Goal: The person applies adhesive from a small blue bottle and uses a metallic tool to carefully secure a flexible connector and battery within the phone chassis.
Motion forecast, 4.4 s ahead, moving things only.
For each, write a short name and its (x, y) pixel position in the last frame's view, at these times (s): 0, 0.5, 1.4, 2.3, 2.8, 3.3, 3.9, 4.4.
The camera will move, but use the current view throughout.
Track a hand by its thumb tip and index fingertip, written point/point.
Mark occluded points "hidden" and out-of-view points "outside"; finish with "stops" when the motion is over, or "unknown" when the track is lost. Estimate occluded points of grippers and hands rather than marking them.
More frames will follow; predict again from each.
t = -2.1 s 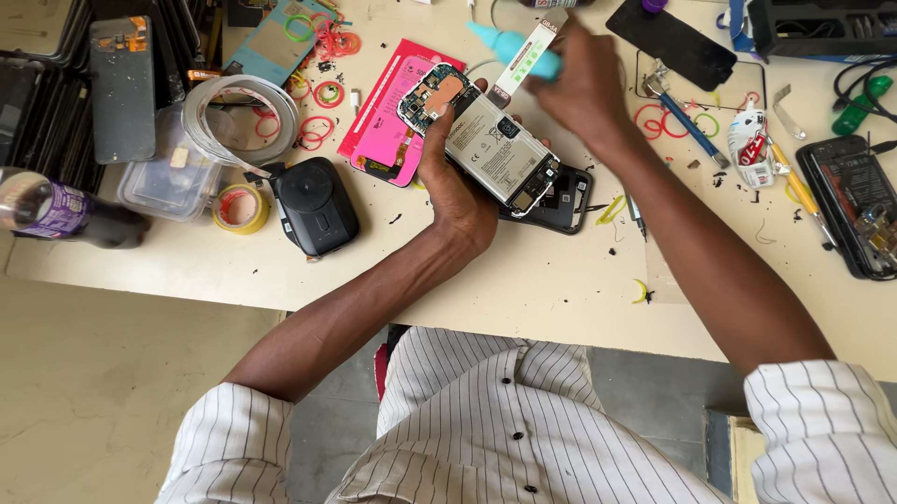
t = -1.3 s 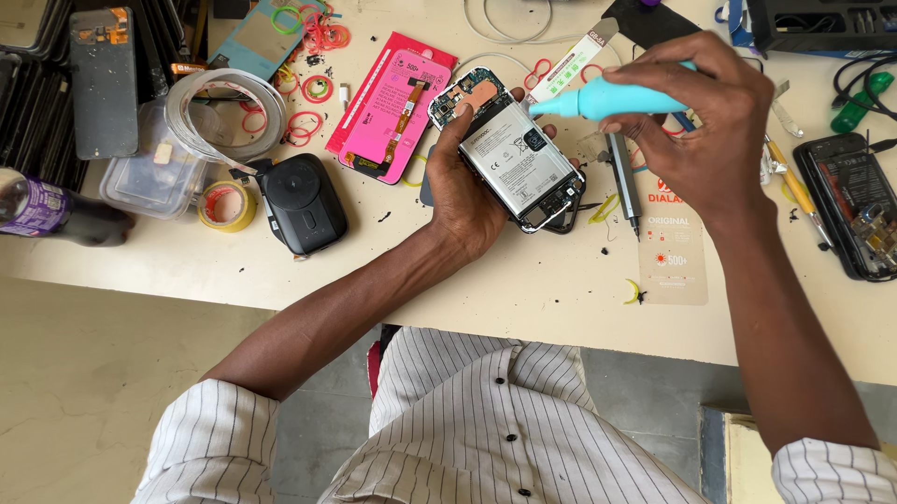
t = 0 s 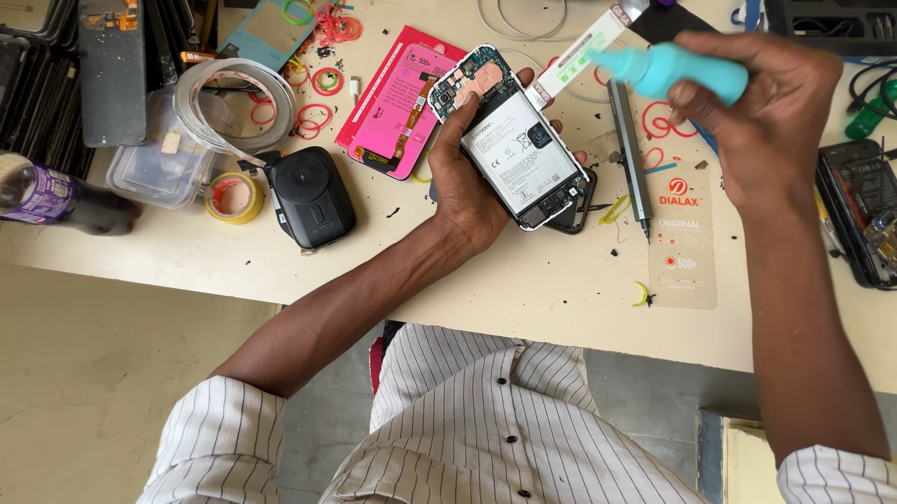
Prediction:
opened phone chassis with battery: (509, 137) (510, 138) (511, 140) (516, 142) (522, 140) (529, 150) (509, 135) (511, 135)
small blue squeeze bottle: (676, 71) (636, 88) (650, 85) (615, 82) stops
flat metal pry tool with white label: (586, 50) (595, 57) (596, 59) (598, 58) (620, 59) (654, 103) (625, 162) (642, 147)
left hand: (470, 94)/(532, 76) (472, 94)/(535, 79) (473, 97)/(535, 82) (478, 104)/(535, 84) (490, 94)/(556, 75) (555, 136)/(563, 103) (541, 124)/(534, 90) (553, 128)/(494, 92)
right hand: (664, 86)/(686, 43) (673, 93)/(614, 76) (655, 101)/(638, 73) (575, 115)/(619, 67) (630, 99)/(646, 85) (584, 132)/(591, 117) (573, 163)/(586, 148) (579, 172)/(588, 155)

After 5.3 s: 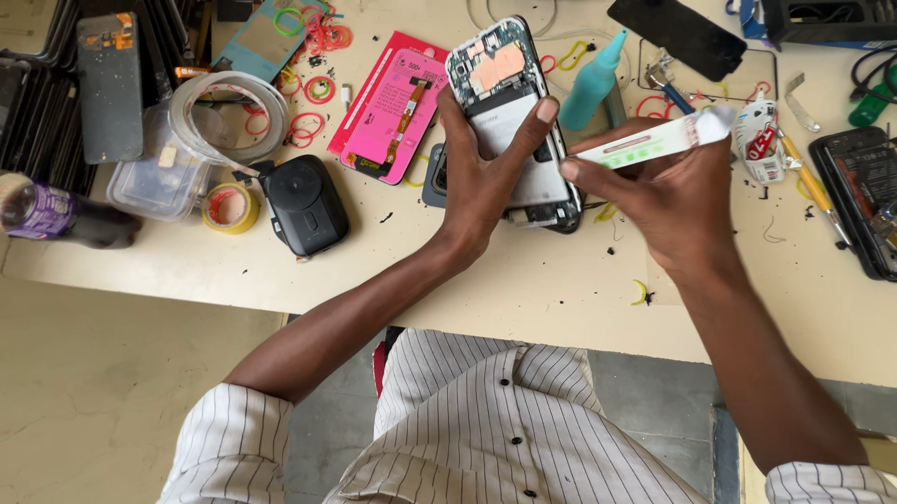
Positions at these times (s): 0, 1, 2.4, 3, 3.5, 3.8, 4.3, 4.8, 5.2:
opened phone chassis with battery: (513, 123) (517, 135) (534, 159) (535, 164) (531, 162) (534, 161) (538, 164) (537, 161) (532, 159)
flat metal pry tool with white label: (649, 143) (626, 164) (643, 134) (647, 147) (644, 150) (652, 153) (659, 157) (645, 166) (638, 171)
left hand: (551, 119)/(484, 82) (539, 151)/(520, 102) (568, 194)/(525, 105) (558, 201)/(520, 107) (552, 198)/(524, 116) (564, 197)/(524, 116) (568, 189)/(474, 74) (562, 187)/(493, 57) (563, 183)/(494, 54)
right hand: (568, 172)/(584, 152) (551, 196)/(566, 180) (582, 152)/(592, 142) (558, 174)/(574, 155) (553, 177)/(571, 162) (560, 173)/(578, 163) (571, 169)/(591, 155) (553, 172)/(574, 160) (557, 168)/(564, 161)

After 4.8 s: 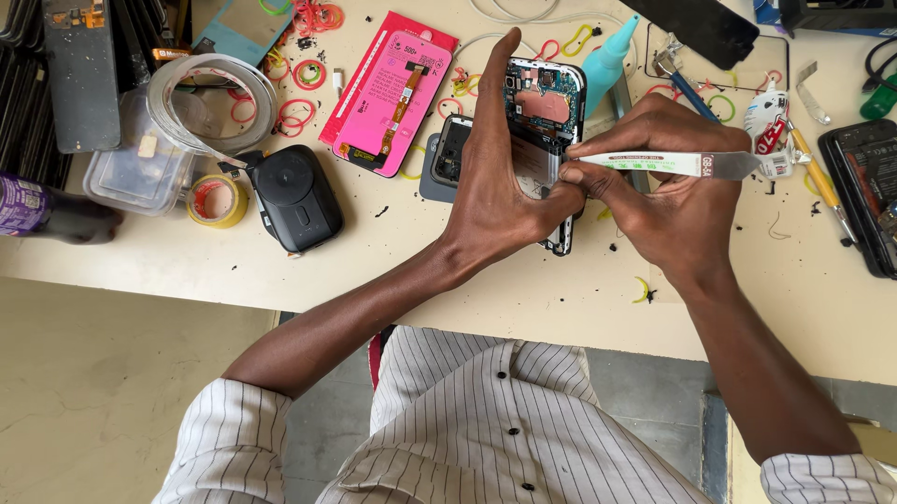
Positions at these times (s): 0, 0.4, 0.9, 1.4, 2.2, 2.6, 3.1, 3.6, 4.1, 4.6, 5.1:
opened phone chassis with battery: (544, 154) (539, 152) (545, 149) (534, 155) (508, 134) (512, 124) (511, 121) (501, 116) (507, 117) stops
flat metal pry tool with white label: (662, 162) (653, 167) (657, 161) (656, 122) hidden hidden hidden hidden hidden hidden hidden
left hand: (570, 183)/(499, 40) (571, 178)/(500, 36) (571, 180)/(500, 45) (542, 167)/(499, 37) (504, 142)/(459, 47) (504, 134)/(454, 56) (500, 128)/(442, 57) (499, 120)/(430, 61) (490, 105)/(440, 88) (501, 105)/(446, 87) (512, 119)/(438, 70)
right hand: (561, 167)/(585, 155) (565, 162)/(574, 155) (566, 163)/(577, 146) (593, 164)/(604, 147) (529, 154)/(526, 123) (521, 179)/(537, 150) (540, 167)/(561, 100) (540, 161)/(548, 146) (545, 174)/(546, 121) (557, 148)/(563, 126) (568, 143)/(572, 130)

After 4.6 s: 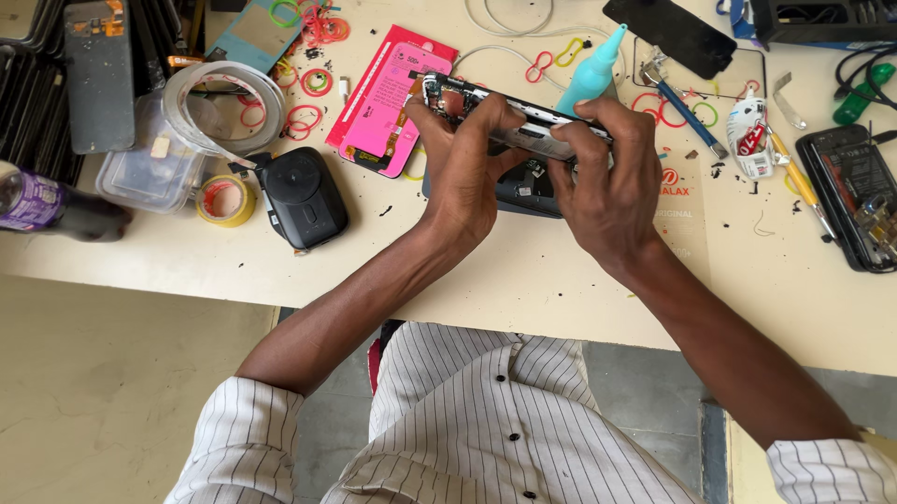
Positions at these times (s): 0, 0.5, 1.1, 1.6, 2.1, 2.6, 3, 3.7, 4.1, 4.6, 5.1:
opened phone chassis with battery: (516, 119) (517, 121) (513, 117) (512, 118) (521, 125) (518, 126) (517, 125) (527, 130) (527, 133) (519, 120) (534, 114)
left hand: (506, 105)/(453, 89) (516, 117)/(446, 73) (518, 123)/(455, 78) (529, 130)/(458, 44) (531, 139)/(470, 46) (530, 140)/(472, 41) (531, 138)/(474, 46) (534, 147)/(481, 39) (538, 153)/(488, 41) (539, 136)/(475, 29) (535, 135)/(472, 17)
right hand: (558, 147)/(565, 124) (568, 143)/(572, 128) (540, 157)/(576, 135) (576, 166)/(568, 135) (571, 177)/(562, 139) (565, 165)/(563, 137) (562, 161)/(565, 140) (559, 158)/(572, 143) (556, 160)/(569, 147) (564, 164)/(561, 135) (579, 158)/(580, 101)

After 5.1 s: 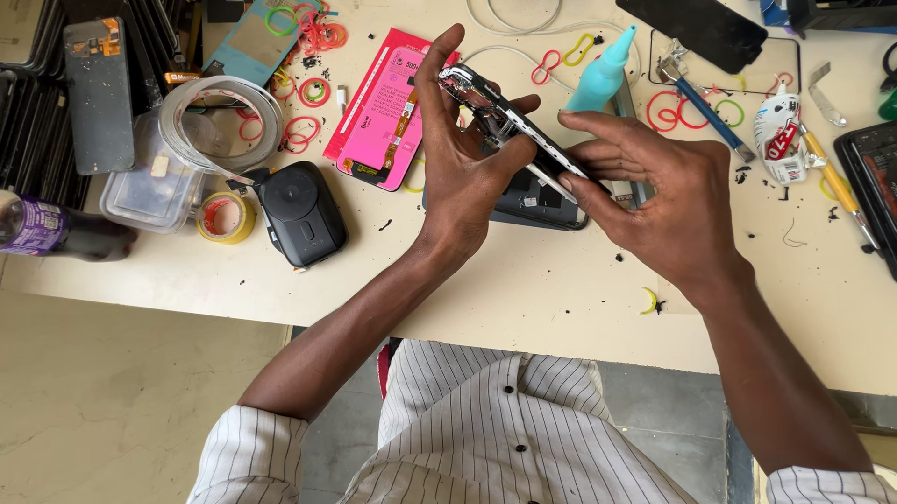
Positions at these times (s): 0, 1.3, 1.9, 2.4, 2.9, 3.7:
left hand: (524, 153)/(451, 35) (408, 95)/(502, 77) (471, 142)/(525, 121) (441, 120)/(545, 92) (462, 132)/(540, 95) (468, 135)/(529, 94)
right hand: (571, 178)/(568, 119) (581, 191)/(565, 135) (576, 194)/(562, 136) (578, 197)/(564, 133) (577, 199)/(565, 139) (569, 204)/(556, 146)

